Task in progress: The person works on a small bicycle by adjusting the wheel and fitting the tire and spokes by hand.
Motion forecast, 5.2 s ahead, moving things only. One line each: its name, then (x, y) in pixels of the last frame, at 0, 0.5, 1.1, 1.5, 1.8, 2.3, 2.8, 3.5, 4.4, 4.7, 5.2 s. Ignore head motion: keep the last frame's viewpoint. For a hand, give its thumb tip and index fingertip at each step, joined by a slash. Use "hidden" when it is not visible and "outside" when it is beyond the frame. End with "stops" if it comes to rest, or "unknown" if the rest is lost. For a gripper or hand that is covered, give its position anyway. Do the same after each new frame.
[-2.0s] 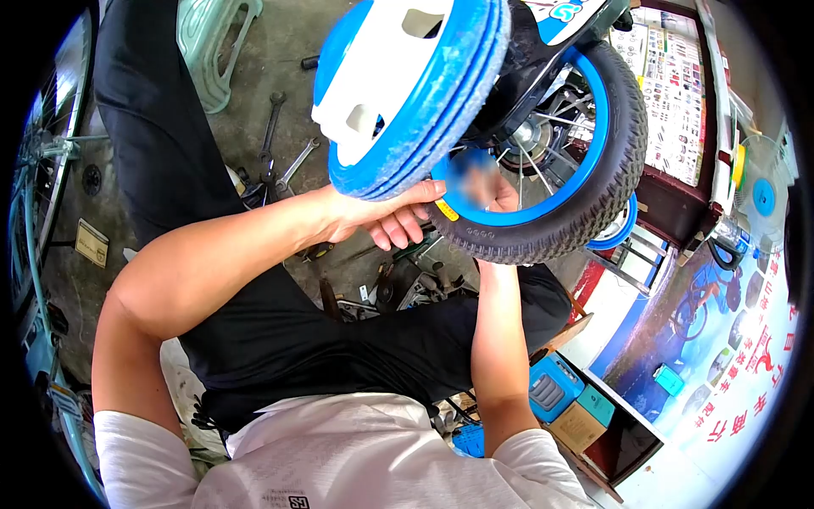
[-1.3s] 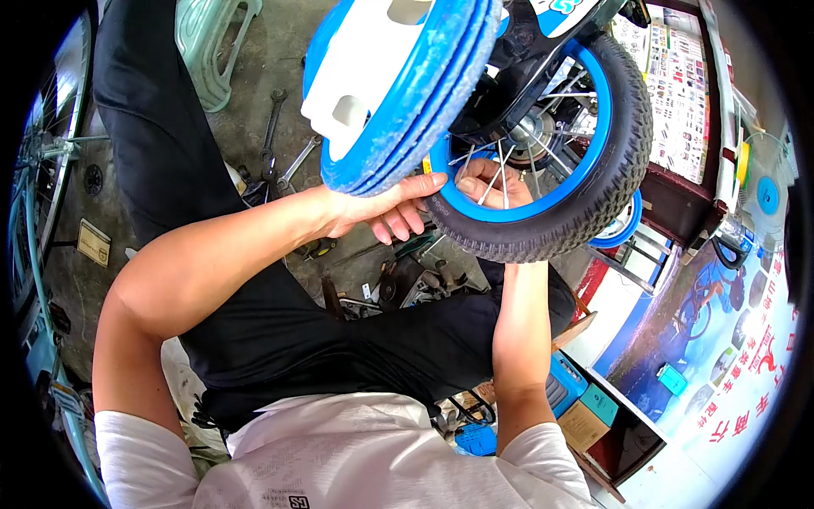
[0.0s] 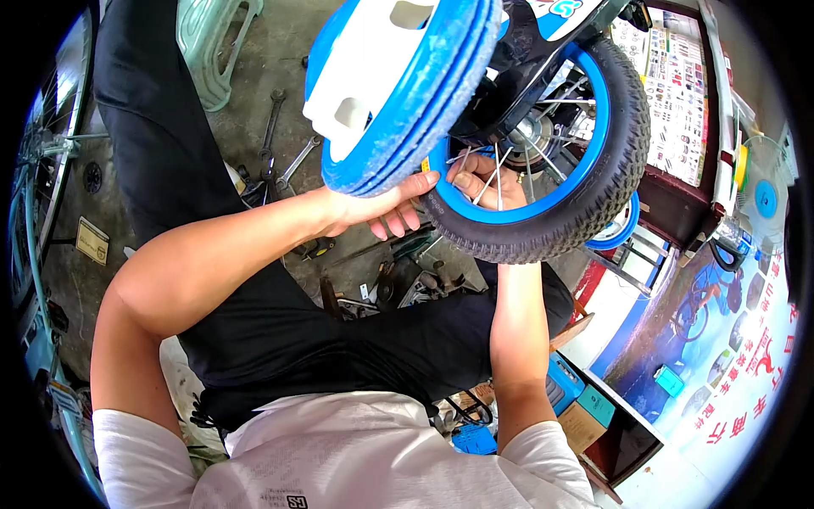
left hand: (443, 176)/(420, 204) (440, 176)/(421, 204) (440, 180)/(419, 207) (440, 178)/(418, 204) (439, 176)/(418, 202) (440, 177)/(419, 203) (440, 177)/(419, 204) (441, 177)/(419, 202) (451, 190)/(408, 231) (433, 170)/(411, 204) (442, 179)/(415, 223)
right hand: (457, 175)/(451, 177) (454, 176)/(451, 179) (456, 181)/(454, 183) (456, 179)/(455, 185) (455, 179)/(457, 182) (456, 179)/(454, 179) (456, 178)/(453, 178) (472, 178)/(463, 181) (456, 163)/(456, 157) (484, 180)/(478, 179) (493, 188)/(486, 181)

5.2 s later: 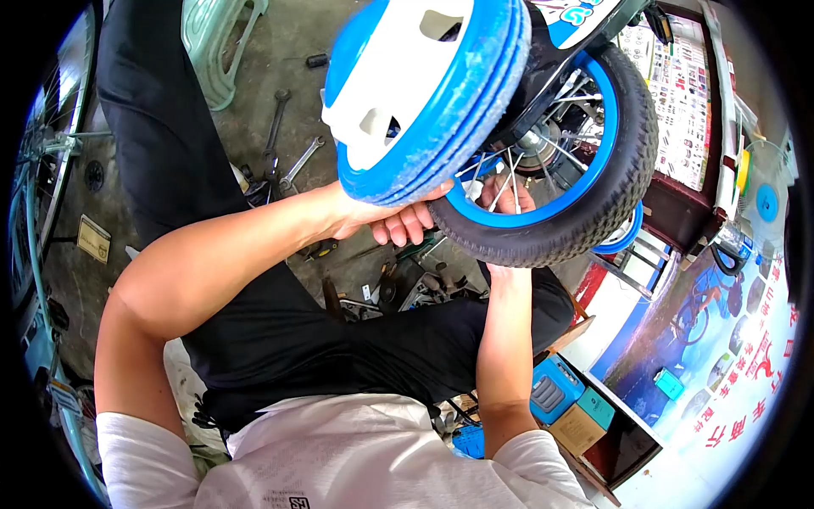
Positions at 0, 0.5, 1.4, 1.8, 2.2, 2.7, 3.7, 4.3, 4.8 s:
left hand: (449, 182)/(421, 225) (448, 175)/(416, 215) (435, 168)/(417, 204) (438, 167)/(417, 202) (439, 169)/(418, 204) (437, 160)/(417, 196) stops
right hand: (499, 191)/(492, 185) (497, 181)/(494, 180) (462, 185)/(457, 185) (465, 183)/(460, 184) (464, 183)/(459, 184) (481, 175)/(466, 173) (473, 189)/(470, 181) (460, 179)/(455, 177) (469, 180)/(458, 180)

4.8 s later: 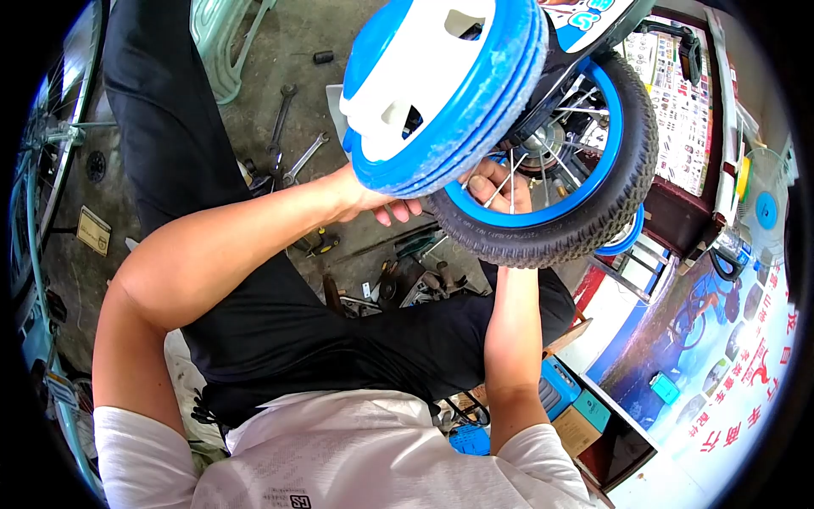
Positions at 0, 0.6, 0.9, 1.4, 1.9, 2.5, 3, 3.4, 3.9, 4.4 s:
right hand: (475, 179)/(463, 179) (489, 175)/(480, 178) (487, 183)/(476, 185) (469, 181)/(464, 178) (479, 189)/(473, 183) stops

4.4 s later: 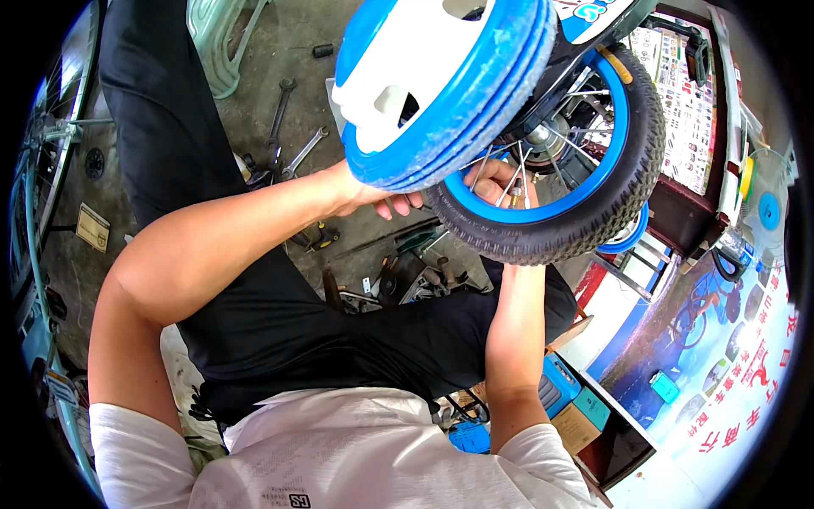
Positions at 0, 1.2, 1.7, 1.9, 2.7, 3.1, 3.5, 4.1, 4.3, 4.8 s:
left hand: (444, 155)/(423, 187) (444, 157)/(423, 189) (444, 156)/(421, 190) (453, 162)/(423, 213) (449, 151)/(431, 192) stops
right hand: (473, 181)/(470, 182) (464, 165)/(464, 162) (471, 167)/(465, 165) (470, 172)/(463, 167) (468, 175)/(467, 153) (468, 175)/(467, 155) (469, 171)/(465, 152) (477, 167)/(468, 154) (483, 165)/(473, 157) (481, 169)/(471, 169)

